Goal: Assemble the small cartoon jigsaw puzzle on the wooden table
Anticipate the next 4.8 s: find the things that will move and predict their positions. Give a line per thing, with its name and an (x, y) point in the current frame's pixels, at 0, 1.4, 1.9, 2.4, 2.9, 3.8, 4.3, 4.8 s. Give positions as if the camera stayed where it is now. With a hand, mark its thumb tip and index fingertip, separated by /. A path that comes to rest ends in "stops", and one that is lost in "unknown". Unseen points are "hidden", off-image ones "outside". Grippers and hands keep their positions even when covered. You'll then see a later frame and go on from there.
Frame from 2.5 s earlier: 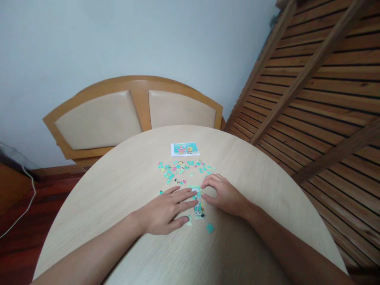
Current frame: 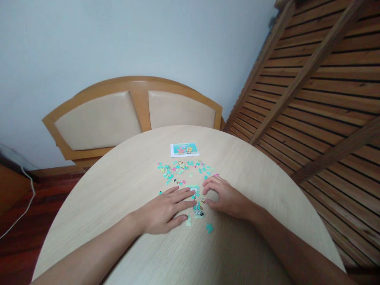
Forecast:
yellow and white cartoon face jigsaw piece: (180, 163) (180, 163) (180, 162) (187, 164) (204, 198) (207, 200) stops
right hand: (207, 200)/(205, 196) (201, 170)/(200, 171) (180, 161)/(186, 160) (187, 168)/(189, 168) (209, 197)/(206, 199) (210, 201)/(209, 204) (211, 203)/(208, 202) (211, 204)/(208, 208)

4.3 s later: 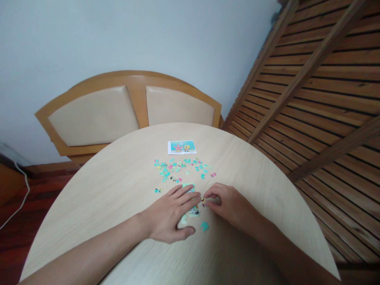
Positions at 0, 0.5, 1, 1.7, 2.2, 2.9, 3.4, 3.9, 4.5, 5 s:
left hand: (192, 233)/(204, 200) (192, 233)/(205, 201) (192, 232)/(205, 202) (188, 219)/(199, 201) (189, 220)/(196, 208) (189, 223)/(198, 208) stops
right hand: (207, 201)/(204, 201) (207, 202)/(204, 206) (206, 203)/(207, 207) (205, 206)/(205, 199) (206, 207)/(200, 193) (207, 207)/(198, 201) (207, 204)/(202, 208) stops

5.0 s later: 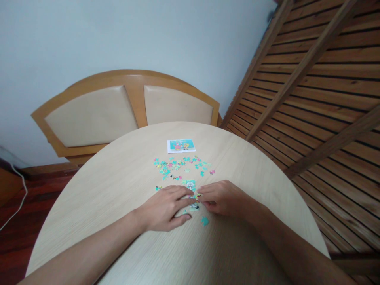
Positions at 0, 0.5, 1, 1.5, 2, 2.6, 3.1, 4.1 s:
yellow jigsaw piece: (161, 168) (161, 168) (161, 168) (161, 168) (161, 168) (160, 168) (154, 170) (184, 186)
left hand: (190, 219)/(199, 202) (189, 220)/(198, 203) (190, 217)/(198, 203) (178, 197)/(183, 196) (177, 201)/(182, 201) (157, 172)/(161, 170) (155, 173)/(155, 171) (183, 184)/(182, 185)
right hand: (208, 200)/(204, 205) (206, 202)/(202, 204) (205, 202)/(200, 204) (207, 172)/(205, 173) (195, 156)/(199, 155) (202, 158)/(202, 156) (215, 167)/(214, 164) (189, 188)/(185, 186)

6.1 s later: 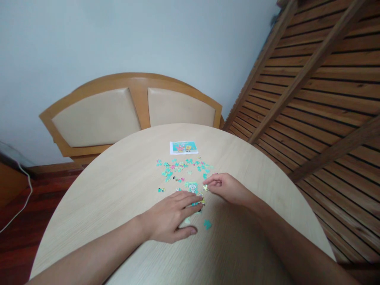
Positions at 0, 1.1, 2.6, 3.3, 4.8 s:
yellow jigsaw piece: (205, 188) (203, 199) stops
right hand: (209, 189)/(203, 186) (205, 193)/(205, 196) (207, 189)/(207, 193) (188, 166)/(187, 164) (194, 172)/(192, 171)

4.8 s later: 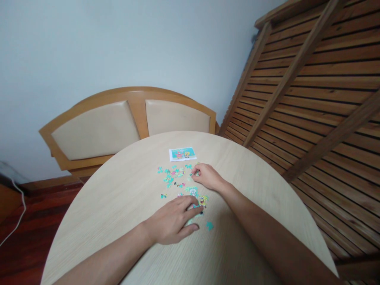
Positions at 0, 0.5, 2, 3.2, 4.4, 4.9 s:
turquoise jigsaw piece: (192, 175) (208, 189) (210, 201) (211, 197) (209, 202) (209, 201)
right hand: (194, 177)/(192, 176) (209, 188)/(205, 187) (209, 197)/(206, 201) (211, 193)/(209, 196) (209, 198)/(208, 202) (211, 204)/(206, 200)

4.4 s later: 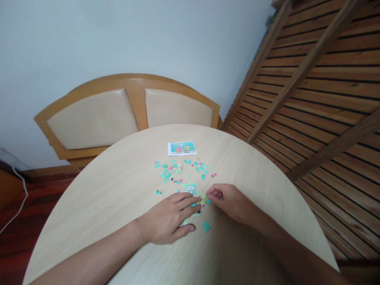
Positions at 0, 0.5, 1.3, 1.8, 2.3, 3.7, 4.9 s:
right hand: (208, 196)/(207, 200) (209, 202)/(204, 197) (208, 207)/(210, 201) (207, 207)/(210, 201) (209, 204)/(211, 202) (213, 202)/(212, 198) (214, 206)/(211, 203)

